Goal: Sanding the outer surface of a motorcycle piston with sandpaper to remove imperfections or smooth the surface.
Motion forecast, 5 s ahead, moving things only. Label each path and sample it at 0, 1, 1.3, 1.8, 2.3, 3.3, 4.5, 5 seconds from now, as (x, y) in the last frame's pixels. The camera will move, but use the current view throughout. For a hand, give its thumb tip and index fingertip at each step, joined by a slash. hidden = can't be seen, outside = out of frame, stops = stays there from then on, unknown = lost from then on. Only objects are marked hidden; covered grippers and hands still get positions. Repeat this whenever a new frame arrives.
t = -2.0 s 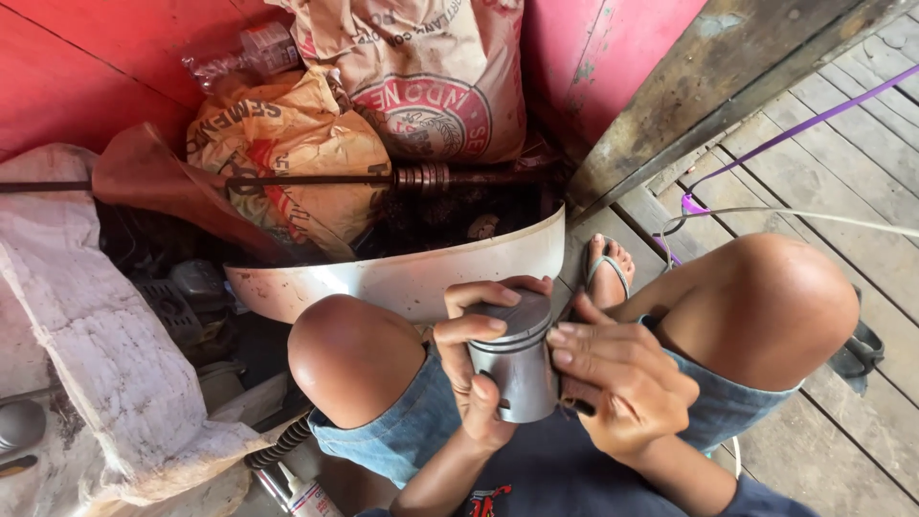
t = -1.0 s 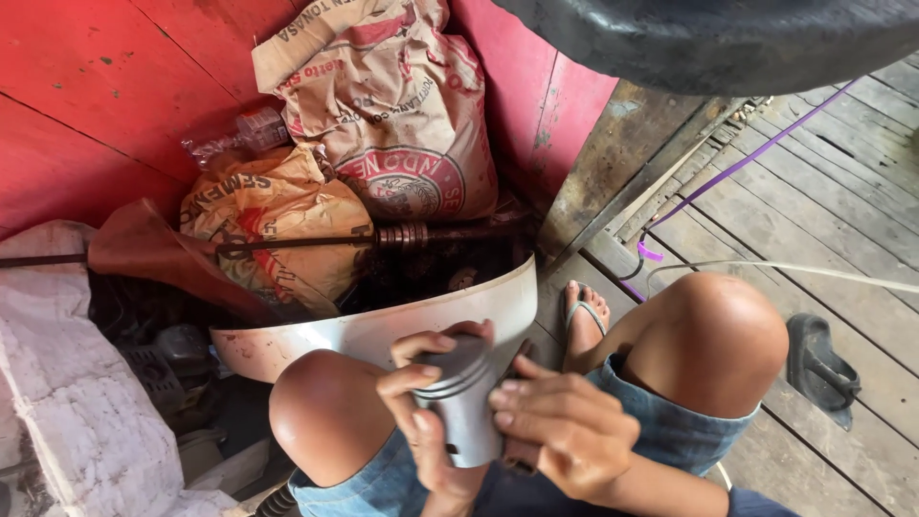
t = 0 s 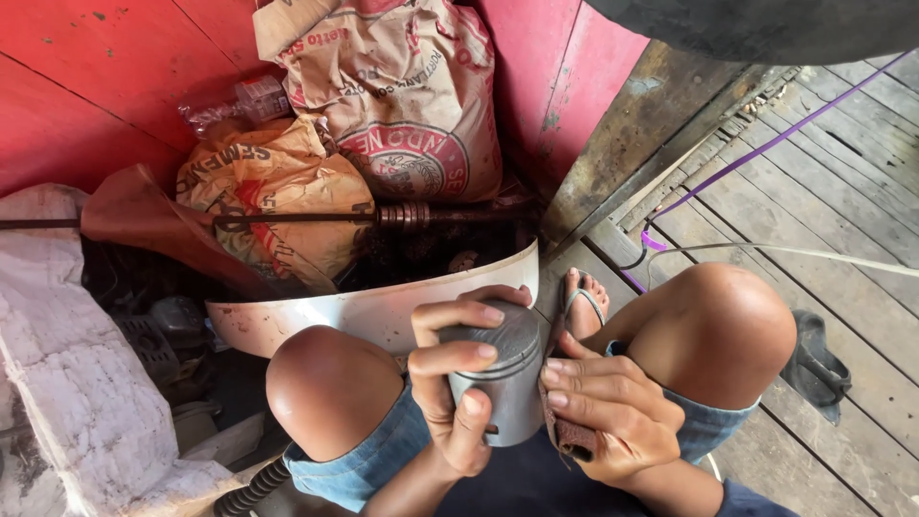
silver metal piston: (498, 376) (482, 374) (478, 371) (482, 382) (478, 383) (466, 386) (422, 303) (419, 284)
folded brown sandpaper: (566, 424) (560, 402) (548, 401) (556, 420) (550, 386) (529, 425) (727, 225) (666, 287)
left hand: (494, 396)/(496, 360) (473, 389)/(477, 356) (472, 383)/(476, 351) (471, 389)/(479, 355) (455, 386)/(462, 349) (445, 388)/(457, 350) (394, 269)/(448, 249) (359, 297)/(455, 225)
right hand: (544, 401)/(560, 397) (532, 380)/(548, 383) (532, 387)/(549, 385) (543, 392)/(550, 396) (540, 384)/(535, 376) (508, 416)/(520, 392) (730, 243)/(730, 210) (650, 297)/(660, 273)

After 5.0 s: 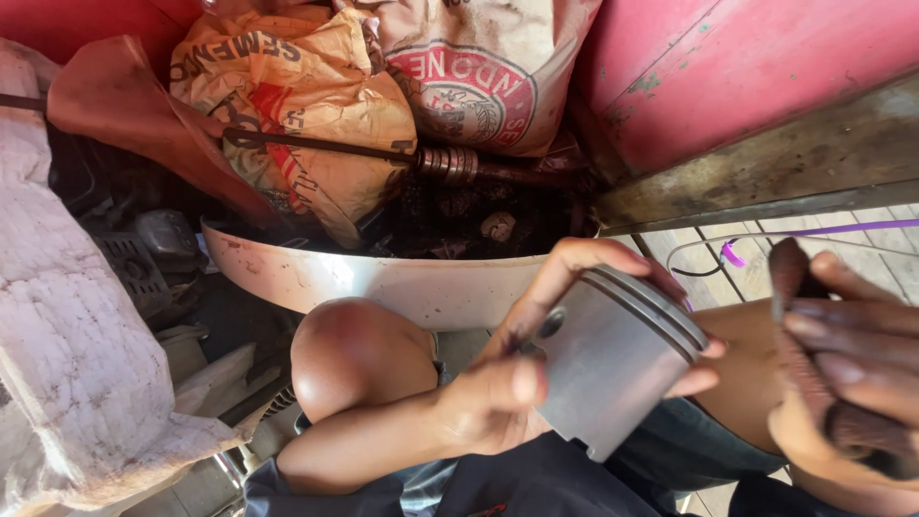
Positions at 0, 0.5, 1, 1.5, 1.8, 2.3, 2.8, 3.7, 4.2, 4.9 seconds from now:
silver metal piston: (610, 362) (581, 381) (565, 356) (569, 375) (555, 380) (564, 368) (565, 366) (544, 404) (536, 372) (559, 391)
folded brown sandpaper: (818, 366) (712, 339) (669, 353) (695, 366) (671, 367) (651, 389) (666, 383) (677, 356) (662, 337) (661, 337)
left hand: (544, 381)/(639, 268) (590, 506)/(608, 303) (547, 426)/(592, 268) (523, 428)/(611, 288) (525, 431)/(601, 293) (535, 401)/(608, 294) (522, 394)/(607, 285) (505, 487)/(575, 319) (504, 442)/(564, 282) (525, 457)/(583, 295)
right hand: (780, 364)/(826, 354) (659, 429)/(660, 409) (622, 395)/(621, 396) (650, 402)/(640, 402) (616, 402)/(617, 402) (623, 399)/(622, 391) (636, 414)/(629, 393) (633, 412)/(626, 402) (623, 419)/(616, 392) (637, 420)/(612, 391)

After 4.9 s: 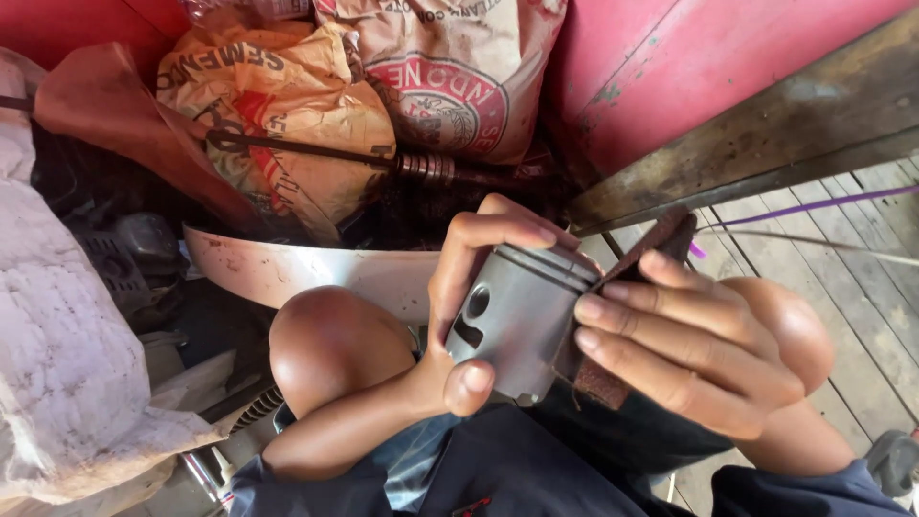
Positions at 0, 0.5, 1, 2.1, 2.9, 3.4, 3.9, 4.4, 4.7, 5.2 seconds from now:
silver metal piston: (520, 320) (502, 320) (530, 330) (525, 312) (510, 288) (543, 311) (558, 325) (555, 318) (543, 308) (527, 283)
folded brown sandpaper: (620, 309) (598, 314) (600, 349) (584, 349) (558, 333) (736, 243) (682, 325) (672, 330) (649, 322) (598, 327)
left hand: (490, 370)/(541, 243) (459, 371)/(520, 233) (482, 378)/(540, 240) (477, 349)/(538, 231) (458, 312)/(521, 211) (466, 316)/(551, 223) (478, 333)/(584, 244) (487, 330)/(581, 249) (517, 345)/(574, 243) (502, 315)/(547, 213)
right hand: (602, 388)/(578, 359) (538, 377)/(547, 357) (585, 339)/(574, 341) (568, 352)/(555, 363) (524, 388)/(516, 376) (707, 226)/(715, 239) (636, 319)/(691, 310) (639, 342)/(677, 330) (625, 387)/(603, 380) (568, 356)/(560, 370)

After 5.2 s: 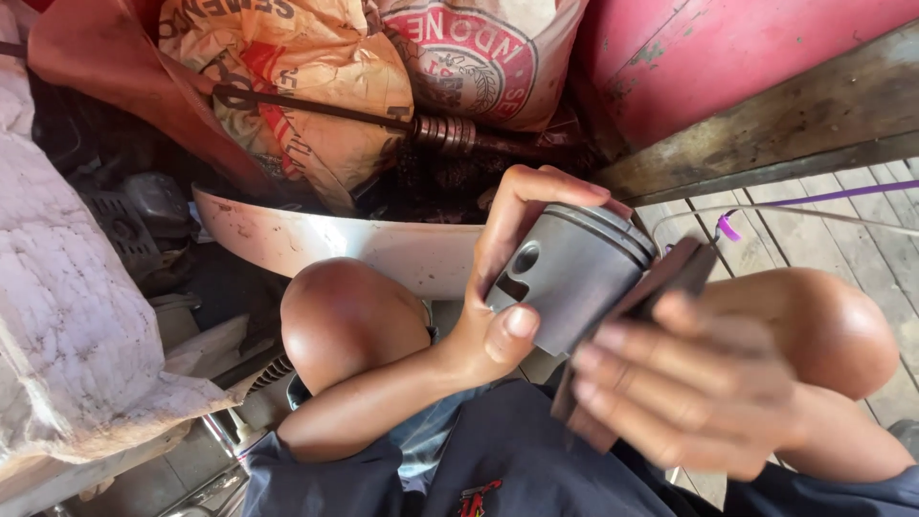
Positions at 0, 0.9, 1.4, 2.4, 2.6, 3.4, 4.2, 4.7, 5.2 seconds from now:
silver metal piston: (570, 279) (602, 271) (624, 304) (605, 287) (596, 279) (584, 250) (654, 336) (729, 355) (757, 394)
folded brown sandpaper: (639, 323) (712, 253) (797, 243) (731, 296) (740, 293) (824, 165) (869, 298) (715, 320) (636, 339)
left hand: (544, 318)/(593, 197) (581, 302)/(608, 191) (561, 322)/(640, 220) (561, 310)/(626, 206) (593, 330)/(609, 195) (588, 328)/(532, 158) (628, 363)/(663, 276) (712, 419)/(725, 289) (764, 446)/(739, 326)
right hand: (603, 352)/(594, 369) (633, 314)/(633, 311) (777, 228)/(817, 227) (686, 308)/(725, 307) (695, 289)/(708, 286) (790, 180)/(873, 132) (855, 308)/(848, 299) (725, 313)/(727, 306) (643, 336)/(650, 329)

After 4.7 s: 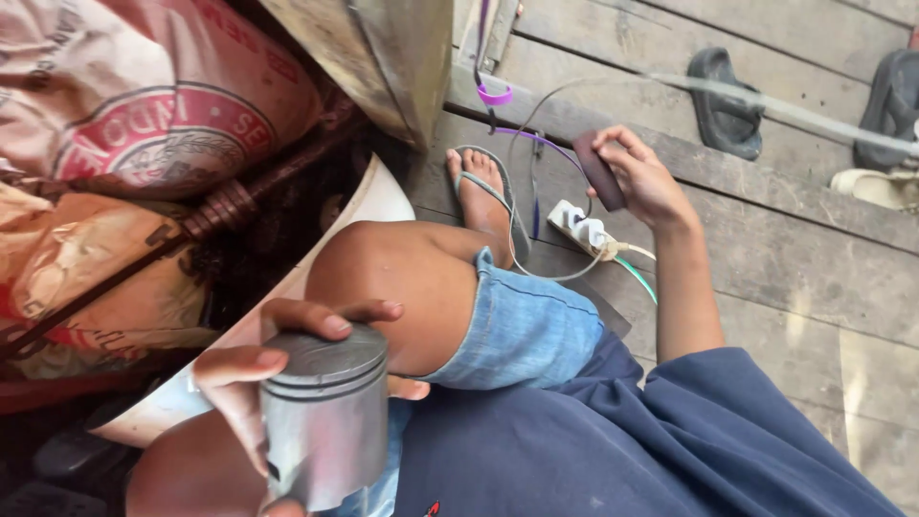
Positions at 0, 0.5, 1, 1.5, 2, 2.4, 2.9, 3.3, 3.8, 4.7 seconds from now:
silver metal piston: (324, 414) (341, 454) (319, 450) (293, 485) (300, 484) (267, 509) (228, 500) (231, 506) (265, 451) (289, 448)
folded brown sandpaper: (600, 169) (597, 201) (600, 199) hidden hidden hidden hidden hidden hidden hidden
old toothbrush with blue handle: (536, 205) (536, 205) (536, 175) (566, 165) (666, 356) (433, 471) (429, 478) (421, 446) (418, 437) (555, 243)
left hand: (300, 513)/(271, 362) outside/(326, 373) outside/(265, 386) outside/(281, 403) outside/(330, 388) outside/(307, 396) outside/(239, 396) outside/(237, 427) (180, 514)/(248, 390) (197, 489)/(269, 388)
right hand: (608, 154)/(605, 146) (602, 192)/(605, 181) (539, 204)/(545, 193) (563, 202)/(569, 193) (710, 334)/(677, 299) (511, 406)/(495, 402) (495, 399)/(482, 405) (478, 372)/(471, 382) (467, 375)/(462, 387) (594, 251)/(579, 245)

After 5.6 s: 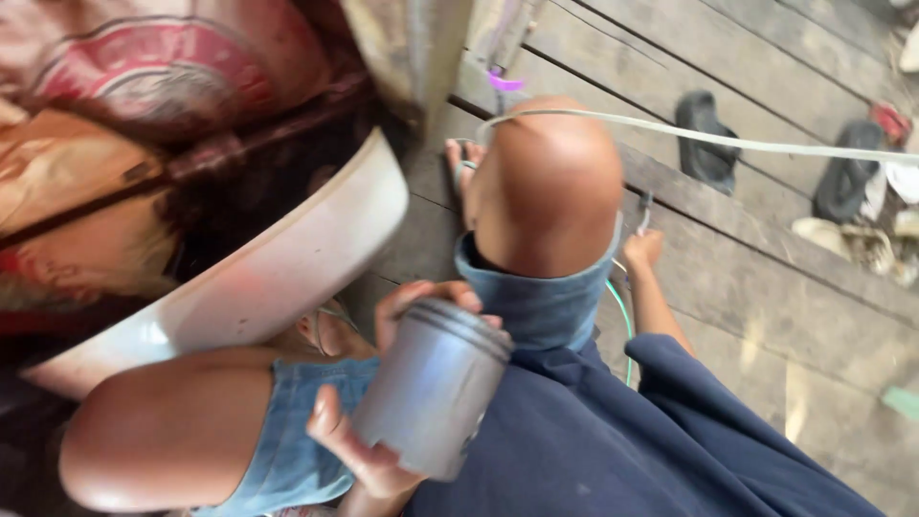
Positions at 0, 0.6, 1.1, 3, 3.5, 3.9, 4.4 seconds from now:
silver metal piston: (431, 388) (465, 365) (434, 373) (16, 511) outside (8, 514) outside
folded brown sandpaper: hidden hidden (651, 171) (255, 470) (488, 329) (318, 353) (283, 360)
old toothbrush with blue handle: (643, 220) (625, 226) hidden hidden hidden hidden hidden
left hand: (331, 383)/(437, 281) (387, 374)/(457, 263) (336, 433)/(406, 268) outside/(22, 395) outside outside/(32, 422) outside/(63, 431)
right hand: (640, 235)/(643, 235) (595, 208)/(605, 198) (629, 169)/(646, 169) (265, 474)/(242, 492) (515, 253)/(502, 246) (315, 370)/(281, 328) (297, 412)/(273, 412)

